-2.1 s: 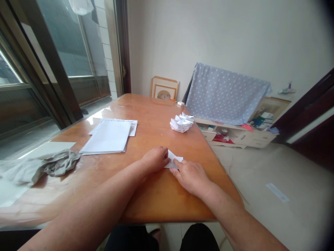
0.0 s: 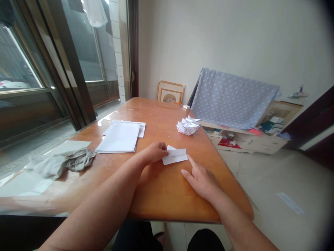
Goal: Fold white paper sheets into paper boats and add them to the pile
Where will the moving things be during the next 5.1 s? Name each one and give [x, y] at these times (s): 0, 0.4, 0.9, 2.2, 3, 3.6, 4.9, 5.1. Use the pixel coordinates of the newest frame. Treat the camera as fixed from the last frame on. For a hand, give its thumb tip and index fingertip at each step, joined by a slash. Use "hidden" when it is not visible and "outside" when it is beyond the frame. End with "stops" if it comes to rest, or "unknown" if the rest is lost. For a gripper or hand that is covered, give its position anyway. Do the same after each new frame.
folded white paper: [175, 155] [179, 149] [187, 151] [183, 160] [185, 159] stops
left hand: [168, 155]/[165, 154] [170, 149]/[168, 143] [184, 159]/[182, 148] [175, 164]/[175, 165] [177, 163]/[184, 164] [183, 173]/[188, 166] [189, 180]/[187, 164] [190, 180]/[188, 164]
right hand: [186, 171]/[189, 156] [194, 159]/[191, 165] [187, 153]/[185, 149] [193, 164]/[192, 167] [191, 160]/[195, 163] [193, 160]/[194, 162] [199, 158]/[199, 158] [196, 162]/[192, 156]

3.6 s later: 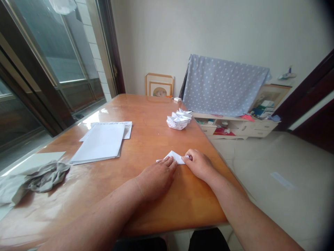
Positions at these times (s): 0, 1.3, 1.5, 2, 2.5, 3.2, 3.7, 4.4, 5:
left hand: [174, 175]/[180, 166] [181, 183]/[179, 164] [182, 183]/[179, 163] [181, 183]/[179, 164] [177, 177]/[180, 164] [160, 166]/[172, 164] [157, 165]/[171, 163] [154, 165]/[168, 161] [155, 167]/[168, 162]
right hand: [185, 157]/[187, 160] [191, 155]/[192, 155] [188, 161]/[183, 154] [188, 172]/[187, 160] [184, 174]/[174, 158] [176, 176]/[170, 164] [167, 180]/[166, 169] [161, 187]/[161, 170] [157, 199]/[157, 171]

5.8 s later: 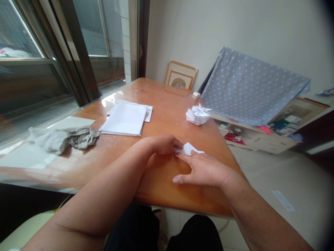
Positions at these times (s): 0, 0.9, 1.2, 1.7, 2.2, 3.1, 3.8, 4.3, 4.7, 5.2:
right hand: [176, 182]/[172, 154] [179, 180]/[182, 152] [178, 178]/[183, 151] [181, 173]/[186, 153] [192, 173]/[195, 156] [192, 149]/[195, 156] [200, 153]/[203, 158] [206, 146]/[209, 151] [193, 152]/[195, 154] [196, 149]/[199, 153]

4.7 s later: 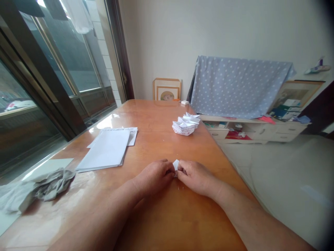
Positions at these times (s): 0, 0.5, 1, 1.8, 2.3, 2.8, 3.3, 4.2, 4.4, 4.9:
folded white paper: [176, 167] [178, 169] [176, 168] [173, 171] [177, 169] [179, 170] [179, 170] [181, 167] [181, 158] [178, 156]
left hand: [172, 175]/[173, 178] [171, 174]/[171, 176] [171, 174]/[172, 175] [154, 176]/[156, 176] [166, 176]/[170, 179] [166, 175]/[169, 179] [166, 171]/[172, 172] [172, 170]/[176, 166] [171, 162]/[173, 165] [176, 160]/[170, 159]
right hand: [181, 173]/[183, 175] [185, 169]/[189, 173] [182, 171]/[180, 172] [180, 173]/[180, 173] [185, 164]/[182, 164] [185, 155]/[186, 151] [191, 163]/[191, 165] [190, 163]/[192, 167] [195, 146]/[193, 155] [182, 157]/[183, 163]

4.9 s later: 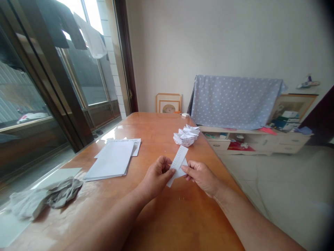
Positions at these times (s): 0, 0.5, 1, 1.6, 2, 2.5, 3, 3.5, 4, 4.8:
folded white paper: [178, 165] [178, 167] [176, 168] [176, 168] [177, 163] [181, 160] [181, 156] [182, 156] [181, 162] [195, 166]
left hand: [177, 169]/[172, 168] [175, 170]/[172, 168] [174, 170]/[170, 168] [174, 170]/[170, 168] [173, 164]/[170, 164] [172, 162]/[170, 158] [188, 159]/[183, 158] [180, 155]/[179, 153] [180, 156]/[178, 158] [192, 163]/[192, 165]
right hand: [182, 167]/[184, 173] [182, 167]/[185, 175] [181, 169]/[184, 176] [182, 170]/[185, 177] [184, 168]/[181, 168] [188, 165]/[185, 166] [190, 165]/[189, 170] [192, 165]/[190, 168] [189, 165]/[189, 170] [202, 155]/[197, 161]

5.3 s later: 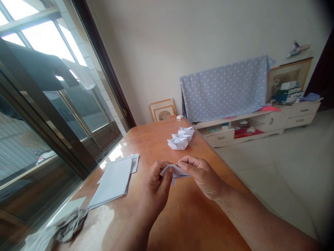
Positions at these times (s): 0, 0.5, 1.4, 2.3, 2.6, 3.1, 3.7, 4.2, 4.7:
folded white paper: [177, 173] [176, 175] [178, 188] [182, 192] [181, 194] [179, 191] stops
left hand: [172, 170]/[173, 170] [172, 170]/[172, 175] [174, 170]/[174, 174] [176, 173]/[176, 177] [175, 173]/[175, 176] [171, 171]/[172, 174] stops
right hand: [181, 164]/[178, 170] [178, 167]/[178, 173] [180, 171]/[181, 176] [181, 171]/[185, 177] [180, 173]/[182, 177] [181, 174]/[181, 177] [179, 172]/[181, 176] stops

